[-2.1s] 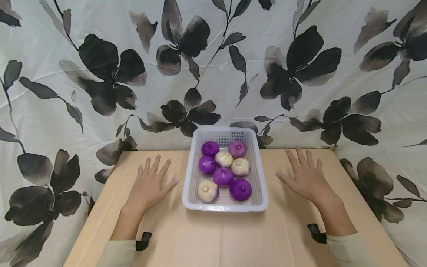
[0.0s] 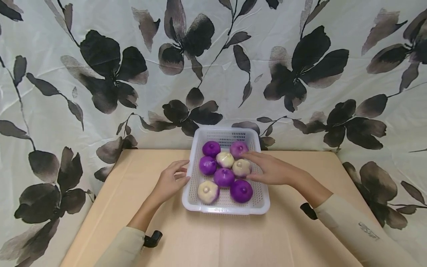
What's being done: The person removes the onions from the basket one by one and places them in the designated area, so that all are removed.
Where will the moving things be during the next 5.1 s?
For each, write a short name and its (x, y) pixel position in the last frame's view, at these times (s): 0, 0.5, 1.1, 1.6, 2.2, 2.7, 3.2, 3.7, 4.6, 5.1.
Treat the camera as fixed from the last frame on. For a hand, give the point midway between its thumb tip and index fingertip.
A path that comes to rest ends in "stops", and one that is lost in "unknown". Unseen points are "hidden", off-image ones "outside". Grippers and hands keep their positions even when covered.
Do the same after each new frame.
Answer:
dark purple onion: (241, 191) (241, 191) (241, 191) (240, 192) (240, 196) (241, 196) (242, 190) (250, 172) (277, 152) (276, 152)
right hand: (241, 167) (236, 179) (237, 187) (237, 192) (236, 201) (237, 200) (238, 193) (246, 172) (273, 150) (276, 150)

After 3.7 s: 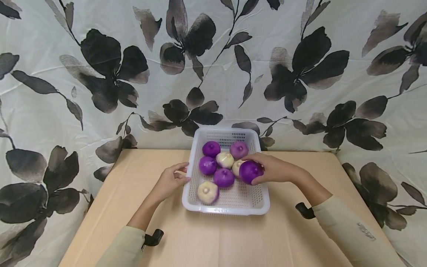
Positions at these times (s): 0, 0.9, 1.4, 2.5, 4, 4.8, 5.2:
dark purple onion: (251, 172) (277, 153) (276, 153) (271, 156) stops
right hand: (246, 172) (274, 151) (276, 150) (271, 153) (251, 147) (213, 177) (204, 187)

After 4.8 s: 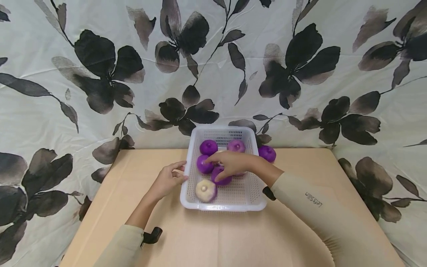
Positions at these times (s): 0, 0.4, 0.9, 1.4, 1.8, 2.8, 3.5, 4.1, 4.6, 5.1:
large cream onion with purple base: (206, 191) (206, 191) (206, 191) (205, 190) (205, 190) (223, 177) (251, 163) (280, 149) (290, 148) (289, 152)
right hand: (209, 174) (201, 184) (199, 188) (201, 192) (201, 192) (218, 178) (248, 162) (280, 146) (291, 143) (292, 147)

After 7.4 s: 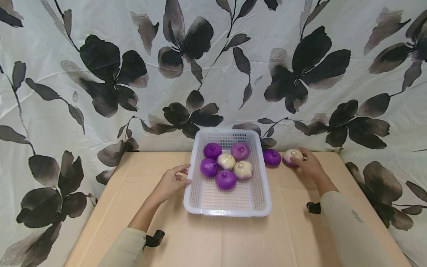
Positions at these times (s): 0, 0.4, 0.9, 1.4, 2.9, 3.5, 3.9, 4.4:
right hand: (296, 152) (296, 144) (280, 139) (254, 144) (221, 177) (220, 181) (220, 184) (218, 186)

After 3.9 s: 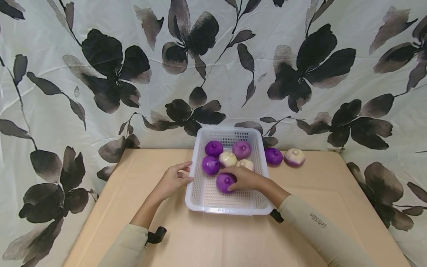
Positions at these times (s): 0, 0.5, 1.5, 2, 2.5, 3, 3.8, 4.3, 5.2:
bright purple onion: (226, 183) (225, 184) (242, 172) (272, 159) (303, 149) (320, 148) (321, 159) stops
right hand: (221, 182) (220, 184) (240, 171) (271, 157) (304, 146) (323, 143) (326, 154) stops

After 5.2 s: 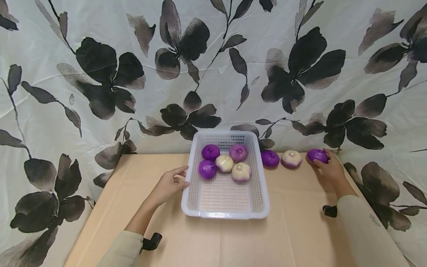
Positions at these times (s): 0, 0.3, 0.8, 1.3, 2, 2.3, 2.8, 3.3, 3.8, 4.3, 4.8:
right hand: (322, 154) (322, 153) (325, 152) (318, 141) (282, 142) (263, 144) (239, 149) (231, 154) (231, 161) (231, 168) (232, 176)

